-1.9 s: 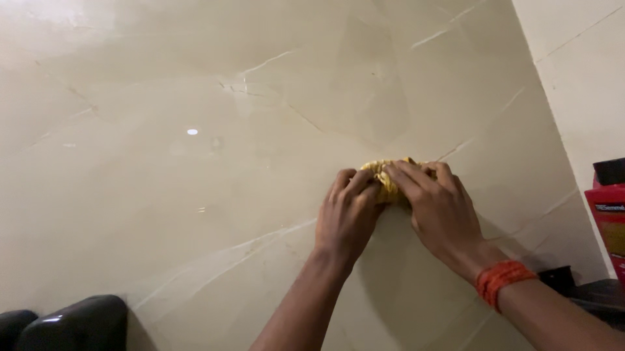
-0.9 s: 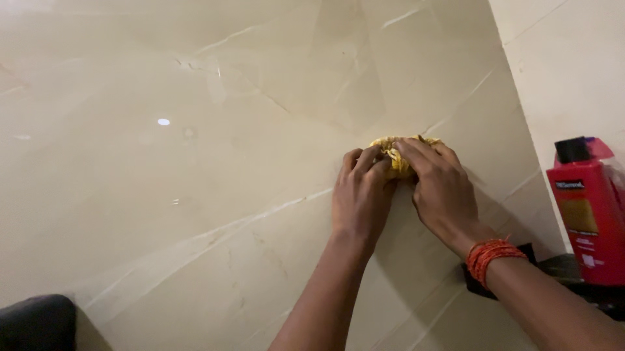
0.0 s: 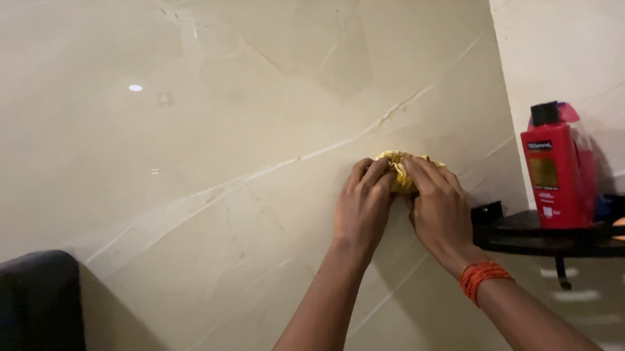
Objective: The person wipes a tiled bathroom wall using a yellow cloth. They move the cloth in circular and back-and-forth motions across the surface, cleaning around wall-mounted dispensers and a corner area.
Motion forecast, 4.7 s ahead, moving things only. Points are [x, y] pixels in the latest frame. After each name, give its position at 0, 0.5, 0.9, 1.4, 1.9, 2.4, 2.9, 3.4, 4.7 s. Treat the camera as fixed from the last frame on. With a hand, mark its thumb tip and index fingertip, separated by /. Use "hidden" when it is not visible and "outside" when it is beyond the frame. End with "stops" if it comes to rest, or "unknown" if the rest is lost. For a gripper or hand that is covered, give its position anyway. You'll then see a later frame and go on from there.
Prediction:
yellow cloth: [402, 172] [396, 202] [378, 221] [388, 139] [359, 180] [374, 140] [362, 145] [336, 182] [291, 192]
left hand: [388, 192]/[391, 172] [377, 219]/[388, 206] [354, 232]/[370, 208] [323, 228]/[326, 190] [320, 220]/[318, 180] [317, 219]/[318, 182] [316, 218]/[317, 182] [303, 219]/[306, 184] [247, 239]/[250, 200]
right hand: [427, 197]/[407, 159] [411, 231]/[405, 189] [388, 246]/[386, 205] [386, 158]/[399, 120] [357, 202]/[355, 166] [382, 164]/[372, 124] [359, 166]/[358, 130] [334, 205]/[329, 169] [291, 216]/[283, 176]

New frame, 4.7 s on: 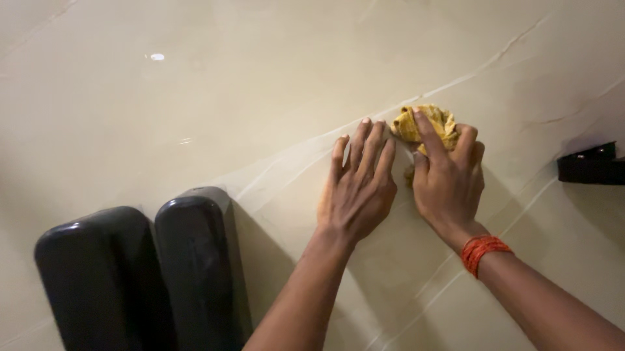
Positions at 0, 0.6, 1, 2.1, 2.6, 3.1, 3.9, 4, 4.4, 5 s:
yellow cloth: [424, 131] [404, 169] [423, 103] [356, 162] [330, 201] [330, 207] [363, 91] [368, 77] [386, 25] [397, 37]
left hand: [382, 177]/[385, 138] [350, 194]/[364, 160] [353, 191]/[357, 166] [330, 183]/[330, 144] [301, 231]/[296, 200] [303, 249]/[300, 202] [329, 126]/[333, 84] [339, 109]/[341, 66] [347, 53]/[359, 3] [361, 39]/outside
right hand: [419, 155]/[418, 113] [402, 193]/[395, 151] [417, 124]/[424, 81] [334, 192]/[344, 158] [317, 232]/[318, 204] [333, 239]/[320, 208] [366, 118]/[350, 94] [373, 109]/[358, 90] [388, 63]/[389, 45] [404, 62]/[386, 25]

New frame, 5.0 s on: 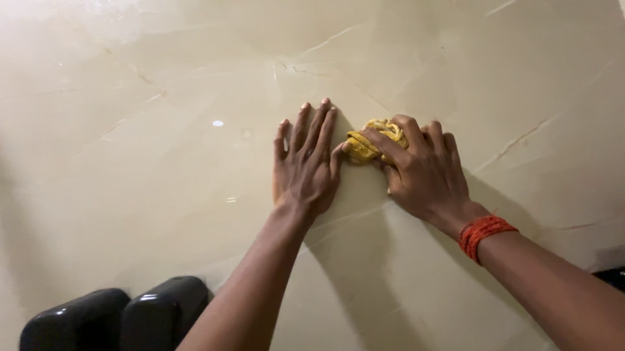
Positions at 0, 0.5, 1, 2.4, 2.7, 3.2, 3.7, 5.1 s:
yellow cloth: [378, 142] [389, 109] [395, 122] [400, 61] [398, 65] [393, 88] [397, 65] [369, 104]
left hand: [344, 143]/[329, 105] [345, 147]/[332, 107] [346, 147]/[333, 106] [346, 147]/[333, 106] [346, 146]/[333, 105] [348, 147]/[333, 106] [344, 148]/[332, 108] [328, 164]/[311, 121]
right hand: [387, 164]/[365, 133] [398, 134]/[381, 98] [409, 142]/[385, 114] [401, 83]/[389, 50] [395, 87]/[389, 55] [393, 113]/[382, 80] [392, 83]/[389, 55] [366, 126]/[358, 94]

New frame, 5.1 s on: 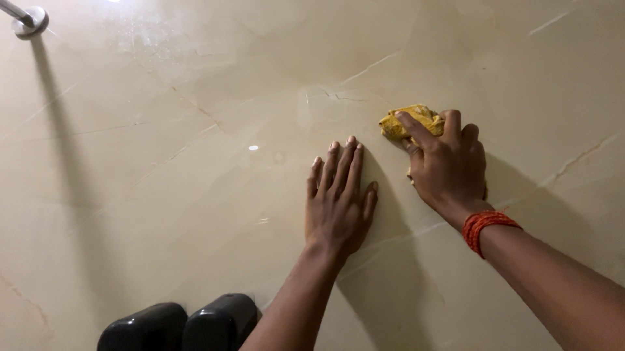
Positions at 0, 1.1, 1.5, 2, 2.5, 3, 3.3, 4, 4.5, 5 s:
yellow cloth: [413, 126] [398, 222] [404, 167] [402, 170] [405, 216] [427, 264] [437, 225] [441, 236] [424, 184] [395, 208]
left hand: [373, 186]/[355, 144] [360, 237]/[348, 191] [360, 236]/[348, 190] [361, 236]/[348, 190] [360, 237]/[346, 193] [359, 238]/[348, 194] [360, 238]/[350, 193] [361, 236]/[353, 194] [351, 239]/[350, 198] [348, 246]/[349, 206]
right hand: [410, 147]/[401, 117] [401, 247]/[382, 219] [411, 186]/[391, 159] [411, 196]/[386, 164] [410, 243]/[385, 213] [438, 294]/[405, 263] [447, 251]/[422, 220] [450, 265]/[427, 234] [433, 209]/[411, 178] [399, 235]/[381, 203]

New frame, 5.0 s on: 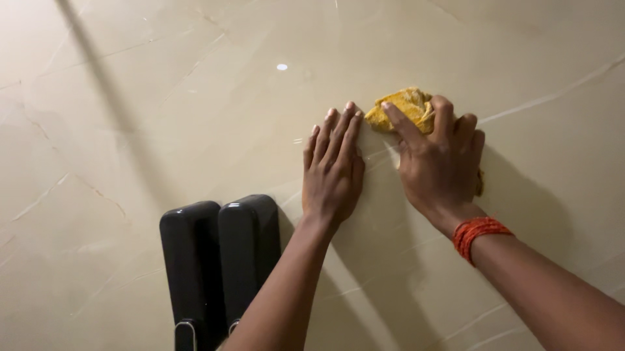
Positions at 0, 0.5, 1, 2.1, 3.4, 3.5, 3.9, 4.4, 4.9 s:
yellow cloth: [403, 113] [375, 174] [378, 122] [345, 216] [372, 286] [370, 265] [374, 203] [375, 138] [385, 70]
left hand: [354, 153]/[355, 113] [337, 216]/[335, 177] [333, 231]/[331, 189] [332, 265]/[322, 213] [337, 326]/[341, 285] [340, 303]/[343, 266] [344, 240]/[349, 203] [347, 174]/[350, 141] [357, 105]/[356, 72]
right hand: [407, 141]/[389, 109] [379, 198]/[358, 172] [378, 147]/[363, 116] [348, 258]/[342, 243] [373, 324]/[378, 328] [379, 307]/[380, 309] [376, 238]/[360, 230] [376, 171]/[361, 165] [371, 112]/[365, 103]

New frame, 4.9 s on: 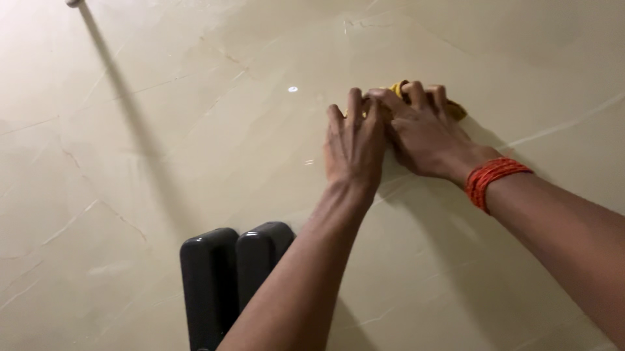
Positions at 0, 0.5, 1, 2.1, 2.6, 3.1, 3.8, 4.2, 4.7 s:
yellow cloth: [397, 99] [402, 121] [411, 147] [478, 208] [506, 228] [539, 253] [572, 281] [574, 229] [582, 150]
left hand: [371, 133]/[370, 102] [370, 149]/[368, 124] [401, 181]/[384, 159] [478, 259]/[455, 229] [500, 272]/[476, 242] [510, 297]/[496, 262] [529, 331]/[531, 287] [526, 264]/[539, 228] [519, 191]/[546, 147]
right hand: [385, 139]/[379, 130] [424, 143]/[395, 98] [426, 169]/[396, 137] [487, 234]/[458, 208] [522, 260]/[491, 223] [542, 294]/[529, 247] [578, 317]/[557, 274] [576, 263]/[561, 218] [570, 186]/[567, 134]

